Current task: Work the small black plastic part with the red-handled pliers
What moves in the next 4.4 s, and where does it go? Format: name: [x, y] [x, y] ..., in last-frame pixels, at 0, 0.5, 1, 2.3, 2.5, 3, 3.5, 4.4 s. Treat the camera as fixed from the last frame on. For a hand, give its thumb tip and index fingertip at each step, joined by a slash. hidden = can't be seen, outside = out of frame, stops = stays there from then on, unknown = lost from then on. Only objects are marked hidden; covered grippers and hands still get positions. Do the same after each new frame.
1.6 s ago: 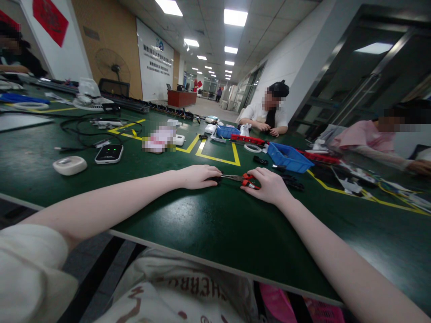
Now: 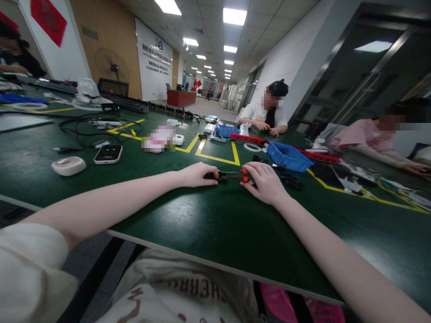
right hand: [243, 182]/[241, 167] [243, 181]/[242, 168] [244, 182]/[244, 177] [248, 180]/[246, 180] [246, 181]/[247, 181] [240, 190]/[243, 176] [242, 187]/[247, 181] [241, 187]/[247, 180]

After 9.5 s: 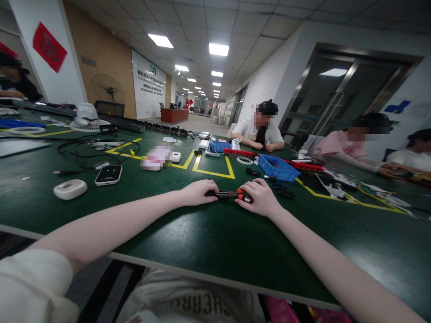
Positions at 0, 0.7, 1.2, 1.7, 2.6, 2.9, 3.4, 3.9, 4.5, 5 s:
left hand: [216, 199]/[217, 196] [216, 199]/[219, 195] [216, 198]/[219, 195] [217, 196]/[218, 195] [216, 197]/[224, 192] stops

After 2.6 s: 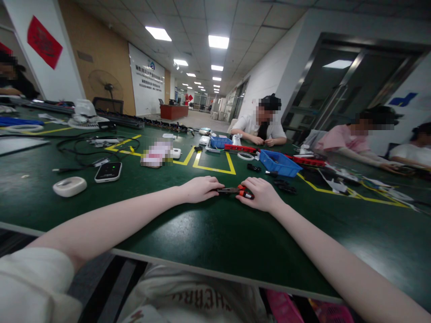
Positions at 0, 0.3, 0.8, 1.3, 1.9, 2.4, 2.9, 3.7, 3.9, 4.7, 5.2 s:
left hand: [218, 193]/[225, 188] [218, 194]/[225, 186] [219, 193]/[224, 187] [218, 194]/[224, 187] [217, 196]/[226, 187] [218, 195]/[225, 188] [218, 195]/[219, 192] [218, 195]/[224, 185] [218, 196]/[223, 183] [219, 197]/[211, 190] [219, 196]/[213, 189]

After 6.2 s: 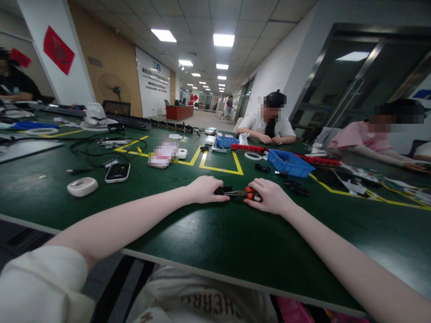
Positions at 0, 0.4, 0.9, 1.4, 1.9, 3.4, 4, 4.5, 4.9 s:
left hand: [230, 199]/[218, 192] [230, 198]/[218, 191] [230, 200]/[220, 192] [229, 201]/[220, 192] [229, 200]/[221, 192] [230, 201]/[220, 193] [230, 202]/[220, 194] [231, 200]/[219, 196] [230, 210]/[222, 197]

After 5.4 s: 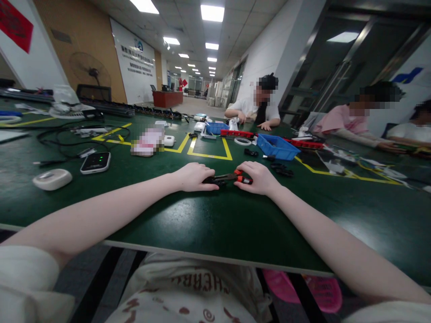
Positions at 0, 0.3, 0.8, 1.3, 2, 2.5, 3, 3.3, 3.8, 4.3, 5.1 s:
left hand: [218, 188]/[208, 182] [218, 186]/[208, 180] [218, 186]/[208, 179] [217, 186]/[208, 179] [216, 187]/[208, 180] [216, 187]/[209, 180] [216, 187]/[208, 180] [216, 186]/[208, 179] [216, 186]/[208, 179] [218, 188]/[204, 181] [219, 192]/[223, 175]

